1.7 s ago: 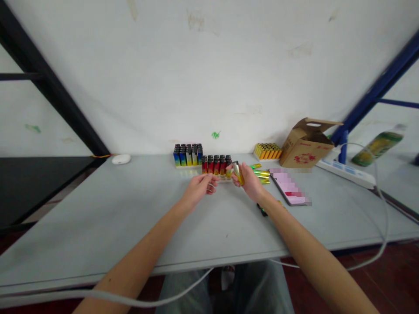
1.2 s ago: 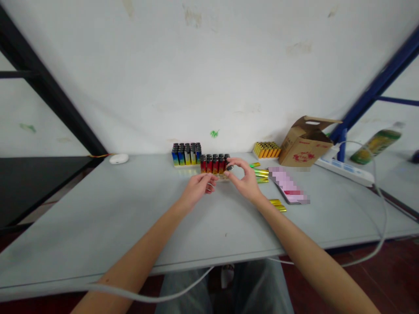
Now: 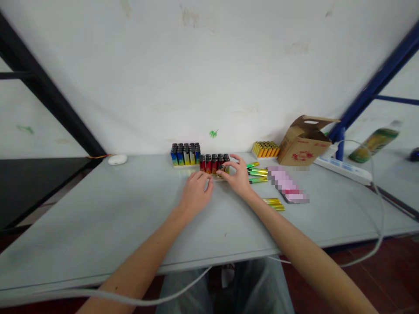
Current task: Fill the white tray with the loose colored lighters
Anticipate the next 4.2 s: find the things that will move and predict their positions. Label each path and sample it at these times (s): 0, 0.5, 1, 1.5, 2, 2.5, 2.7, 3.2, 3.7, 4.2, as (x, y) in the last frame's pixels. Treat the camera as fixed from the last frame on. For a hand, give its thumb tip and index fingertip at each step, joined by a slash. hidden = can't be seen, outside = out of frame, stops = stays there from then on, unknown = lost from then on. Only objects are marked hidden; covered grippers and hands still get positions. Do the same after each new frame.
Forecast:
green and yellow lighter: (253, 164) (253, 164) (253, 164) (253, 164) (244, 166) (238, 168) stops
left hand: (211, 180)/(213, 181) (216, 189)/(220, 180) (216, 192)/(218, 181) (216, 192)/(217, 180) (216, 193)/(215, 180) (215, 193)/(215, 180) (215, 193)/(215, 180) (215, 194)/(215, 180) (215, 193)/(216, 181) (223, 197)/(225, 185)
right hand: (218, 171)/(222, 167) (221, 170)/(223, 161) (225, 169)/(219, 163) (234, 165)/(229, 154) (247, 172)/(244, 166) (250, 172)/(242, 162) (260, 172)/(253, 164) (263, 167)/(254, 161) (252, 172)/(247, 169) (251, 170)/(246, 167)

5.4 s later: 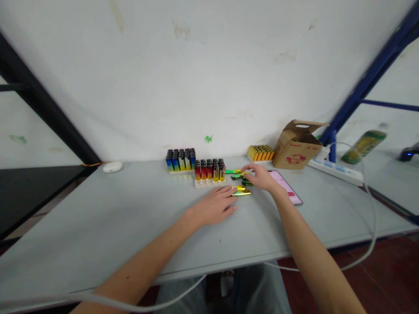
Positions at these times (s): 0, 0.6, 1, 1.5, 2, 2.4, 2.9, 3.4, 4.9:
silver and yellow lighter: (240, 188) (229, 188) (247, 163) (238, 169) (234, 170) (235, 171) (236, 171) (238, 171) (243, 173)
left hand: (235, 207)/(238, 203) (201, 185)/(198, 192) (202, 187)/(199, 195) (205, 190)/(202, 198) (201, 184)/(203, 186) (202, 186)/(204, 189) (202, 187)/(204, 190) stops
right hand: (246, 174)/(241, 172) (230, 192)/(229, 192) (248, 159)/(246, 162) (233, 168)/(234, 172) (231, 172)/(229, 173) (229, 171)/(227, 170) (232, 169)/(228, 169) (233, 166)/(236, 167) (243, 161)/(243, 173)

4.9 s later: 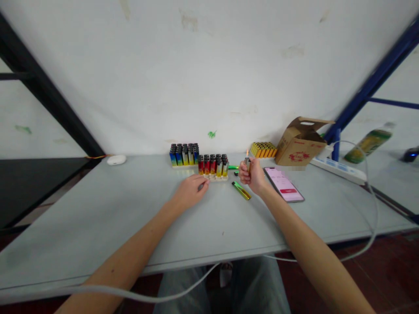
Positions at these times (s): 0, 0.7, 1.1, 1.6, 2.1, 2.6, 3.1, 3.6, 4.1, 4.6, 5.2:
silver and yellow lighter: (248, 167) (245, 169) (242, 169) (235, 169) (222, 172) (214, 171) (213, 170) stops
green and yellow lighter: (242, 190) (242, 190) (242, 190) (242, 190) (242, 190) (242, 190) (242, 190) (242, 190) (242, 190) (241, 190) (265, 156)
right hand: (246, 157)/(246, 168) (242, 159)/(243, 171) (244, 155)/(237, 168) (235, 163)/(230, 164) (223, 175)/(222, 170) (215, 172)/(214, 168) (214, 171)/(213, 167) (216, 171)/(211, 162) (235, 169)/(236, 172) (235, 194)/(238, 190) (265, 150)/(260, 150)

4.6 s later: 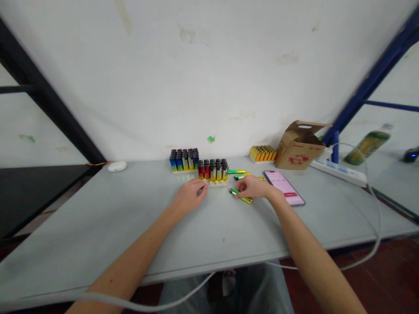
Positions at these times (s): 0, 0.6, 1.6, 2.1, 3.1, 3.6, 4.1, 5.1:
green and yellow lighter: (241, 195) (264, 161) (247, 167) (244, 172) (223, 184) (220, 189) stops
left hand: (206, 186)/(207, 191) (205, 187)/(207, 191) (206, 188)/(207, 192) (206, 188)/(208, 193) (213, 181)/(215, 179) (215, 184)/(214, 184) (215, 184)/(215, 186) (215, 184)/(215, 187)
right hand: (236, 198)/(239, 195) (265, 154)/(260, 154) (247, 158)/(240, 163) (244, 159)/(245, 176) (221, 187)/(214, 186) (215, 195)/(211, 195) (214, 194)/(213, 201) (213, 194)/(215, 202)

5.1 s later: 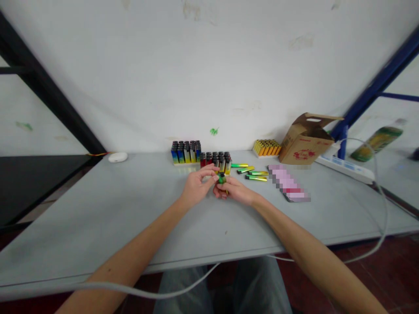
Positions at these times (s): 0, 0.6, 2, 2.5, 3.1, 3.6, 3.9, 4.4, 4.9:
green and yellow lighter: (222, 181) (223, 179) (240, 171) (237, 171) (235, 173) (234, 171) (233, 171) (231, 170) (227, 171)
left hand: (217, 177)/(218, 181) (219, 175)/(217, 177) (208, 171)/(210, 176) (208, 171)/(210, 176) (208, 172)/(210, 176) (202, 169)/(205, 173) (197, 167)/(201, 170) stops
right hand: (216, 187)/(217, 196) (219, 184)/(220, 188) (238, 161)/(242, 175) (235, 164)/(238, 175) (233, 166)/(236, 179) (237, 164)/(228, 170) (232, 165)/(228, 168) (232, 164)/(226, 168) (221, 174)/(225, 170)

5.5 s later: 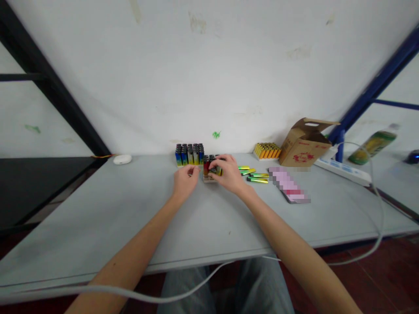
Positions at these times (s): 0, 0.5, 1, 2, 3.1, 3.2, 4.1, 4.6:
green and yellow lighter: (244, 167) (244, 167) (244, 167) (244, 167) (238, 170) (237, 170) (241, 173) (260, 156)
left hand: (198, 168)/(201, 172) (199, 168)/(201, 173) (199, 169)/(200, 171) (196, 168)/(199, 168) (194, 175)/(199, 178) (194, 175)/(198, 179) (197, 173)/(200, 170) (201, 175)/(200, 171)
right hand: (211, 174)/(209, 170) (212, 174)/(210, 169) (210, 171)/(208, 167) (235, 161)/(232, 154) (239, 176)/(237, 168) (239, 176)/(237, 167) (240, 176)/(237, 173) (258, 154)/(258, 154)

